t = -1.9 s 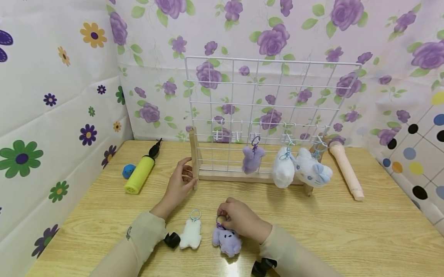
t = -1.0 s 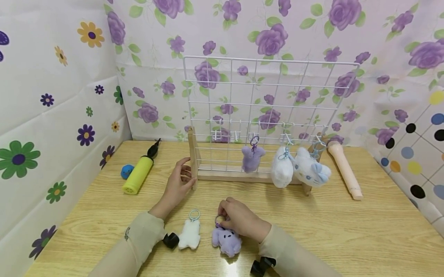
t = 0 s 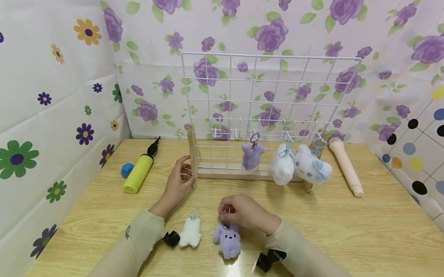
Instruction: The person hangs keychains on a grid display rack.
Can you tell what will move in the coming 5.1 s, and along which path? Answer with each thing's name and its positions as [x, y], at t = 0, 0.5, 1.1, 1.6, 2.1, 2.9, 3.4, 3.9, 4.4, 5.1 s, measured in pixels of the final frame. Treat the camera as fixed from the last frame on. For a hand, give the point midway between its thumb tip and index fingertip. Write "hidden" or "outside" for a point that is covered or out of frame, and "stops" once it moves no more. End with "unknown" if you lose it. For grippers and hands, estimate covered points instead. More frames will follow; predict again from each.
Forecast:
purple plush keychain with face: [228, 241] [231, 240] [232, 220] [234, 206] [237, 191] [237, 166] [239, 160] [238, 158] stops
right hand: [218, 215] [223, 210] [228, 201] [232, 185] [235, 170] [235, 144] [235, 138] [233, 138] [234, 137] [234, 134]

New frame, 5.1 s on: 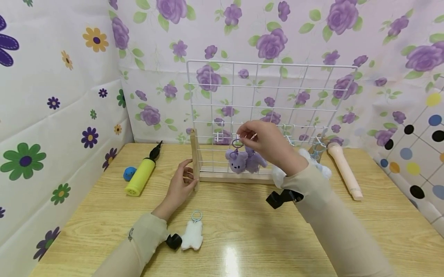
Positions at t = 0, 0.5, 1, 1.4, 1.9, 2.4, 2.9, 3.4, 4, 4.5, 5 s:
right hand: [236, 138] [236, 145] [227, 167] [215, 185] [204, 200] [197, 207] [196, 211] stops

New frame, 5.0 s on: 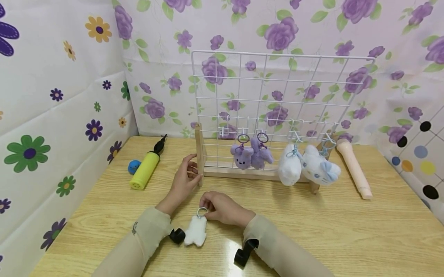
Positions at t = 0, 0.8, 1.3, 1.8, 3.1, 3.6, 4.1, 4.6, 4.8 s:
small white plush keychain: [196, 231] [197, 231] [204, 220] [212, 214] [217, 169] [222, 156] stops
right hand: [201, 210] [199, 205] [199, 201] [205, 192] [214, 145] [218, 135] stops

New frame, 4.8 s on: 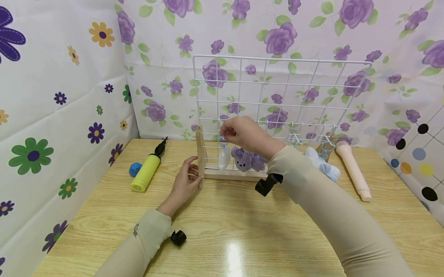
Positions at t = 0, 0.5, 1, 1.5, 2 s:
right hand: [221, 138] [223, 137] [227, 137] [233, 138] [244, 151]

